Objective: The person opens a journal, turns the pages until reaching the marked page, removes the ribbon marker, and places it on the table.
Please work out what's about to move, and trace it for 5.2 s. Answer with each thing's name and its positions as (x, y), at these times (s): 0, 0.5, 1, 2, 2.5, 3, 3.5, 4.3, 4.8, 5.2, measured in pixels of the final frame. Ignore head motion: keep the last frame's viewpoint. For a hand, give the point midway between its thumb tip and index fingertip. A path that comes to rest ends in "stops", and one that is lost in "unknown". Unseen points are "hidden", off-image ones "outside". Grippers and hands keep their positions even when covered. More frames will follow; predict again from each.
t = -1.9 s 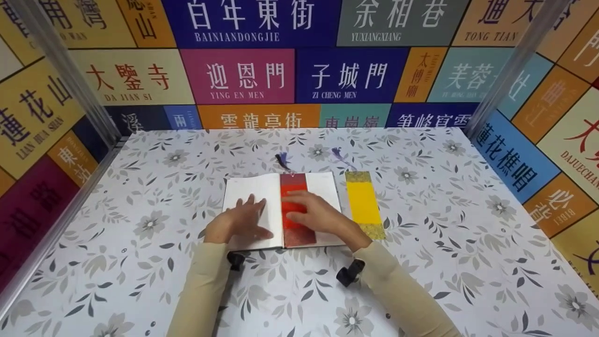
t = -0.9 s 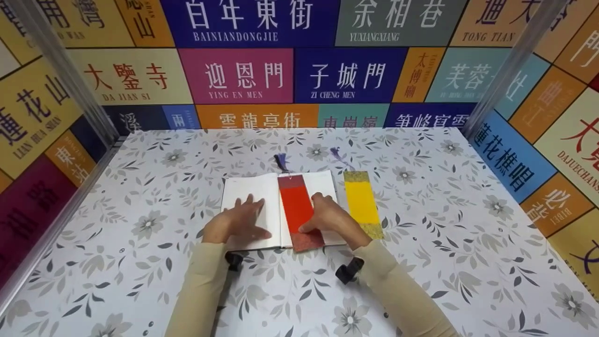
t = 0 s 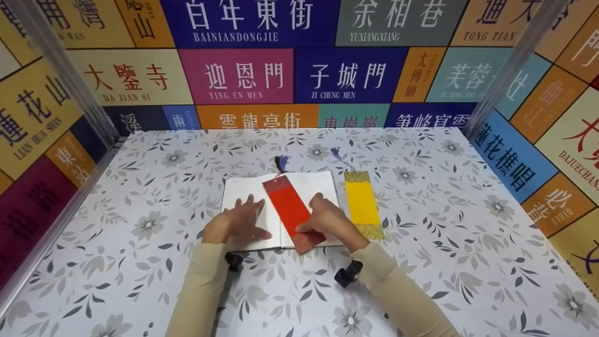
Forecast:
red bookmark with pink tassel: (293, 213) (288, 196) (312, 156) (383, 162) (388, 187) (391, 196) (391, 201) stops
right hand: (310, 216) (304, 194) (328, 157) (396, 162) (403, 183) (406, 196) (405, 204) (390, 198) (350, 203) (321, 212)

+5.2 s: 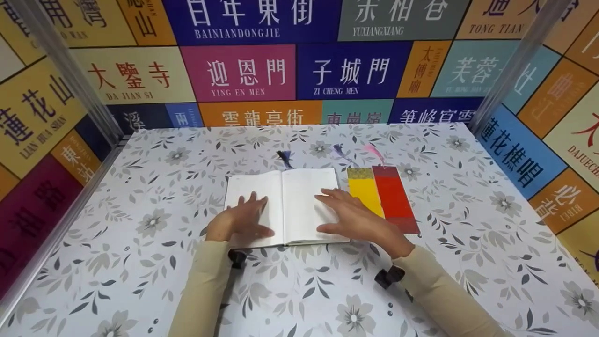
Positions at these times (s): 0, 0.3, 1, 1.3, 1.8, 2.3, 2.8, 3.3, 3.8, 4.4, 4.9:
left hand: (275, 210) (275, 209) (275, 209) (275, 209) (275, 209) (275, 209) (275, 209) (275, 209) (275, 209) (267, 208) (261, 191)
right hand: (324, 209) (311, 215) (320, 224) (324, 220) (334, 198) (343, 170) (340, 182) (339, 182) (338, 177) (325, 171) (300, 167)

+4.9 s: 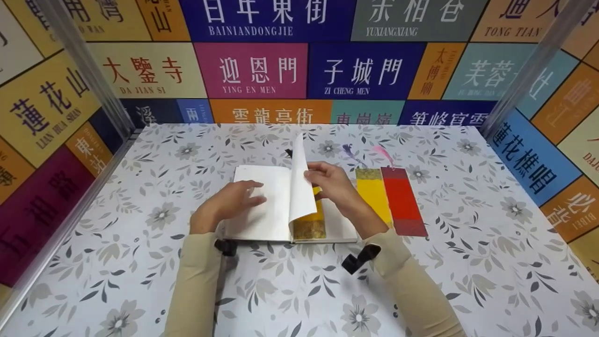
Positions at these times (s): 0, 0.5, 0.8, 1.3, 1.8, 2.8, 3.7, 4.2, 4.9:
yellow bookmark with blue tassel: (310, 219) (310, 219) (310, 219) (310, 219) (310, 219) (306, 202) (311, 204) (310, 203) (319, 171)
left hand: (270, 188) (267, 159) (283, 169) (281, 201) (283, 207) stops
right hand: (309, 165) (293, 190) (299, 201) (301, 208) (301, 209) (321, 194) (322, 203) (321, 203) (335, 166)

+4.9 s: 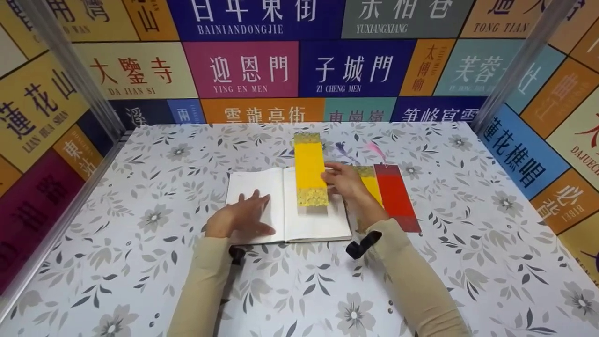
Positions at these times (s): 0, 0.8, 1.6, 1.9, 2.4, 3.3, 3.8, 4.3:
yellow bookmark with blue tassel: (310, 169) (398, 154) (409, 159) (418, 178) (421, 189) (422, 196) stops
right hand: (328, 164) (416, 149) (427, 151) (437, 170) (437, 183) (437, 194) (438, 196) (428, 188)

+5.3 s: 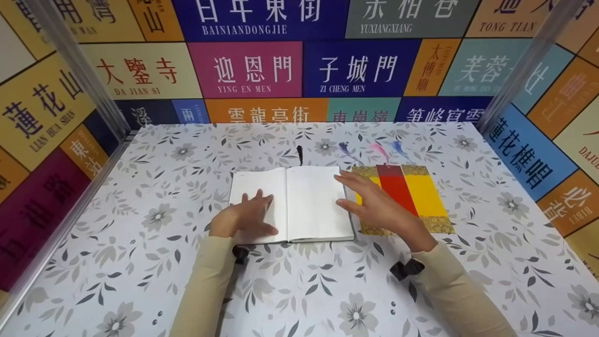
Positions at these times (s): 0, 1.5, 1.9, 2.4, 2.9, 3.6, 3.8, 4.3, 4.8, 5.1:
right hand: (342, 186) (327, 226) (330, 227) (330, 226) (334, 220) (346, 178) (346, 175) (345, 178) (345, 186) (344, 186)

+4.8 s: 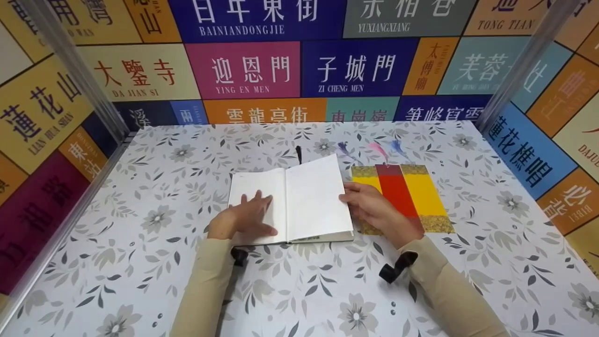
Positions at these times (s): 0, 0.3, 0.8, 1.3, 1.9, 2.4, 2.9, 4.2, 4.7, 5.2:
cream bookmark with black tassel: (308, 236) (308, 236) (308, 236) (308, 236) (308, 236) (308, 236) (308, 236) (308, 236) (300, 204) (300, 207)
left hand: (279, 208) (277, 204) (274, 200) (274, 184) (257, 156) (271, 177) (281, 204) unknown
right hand: (344, 186) (343, 186) (340, 180) (321, 173) (288, 198) (294, 212) (293, 212) (303, 195) (313, 200) (314, 210)

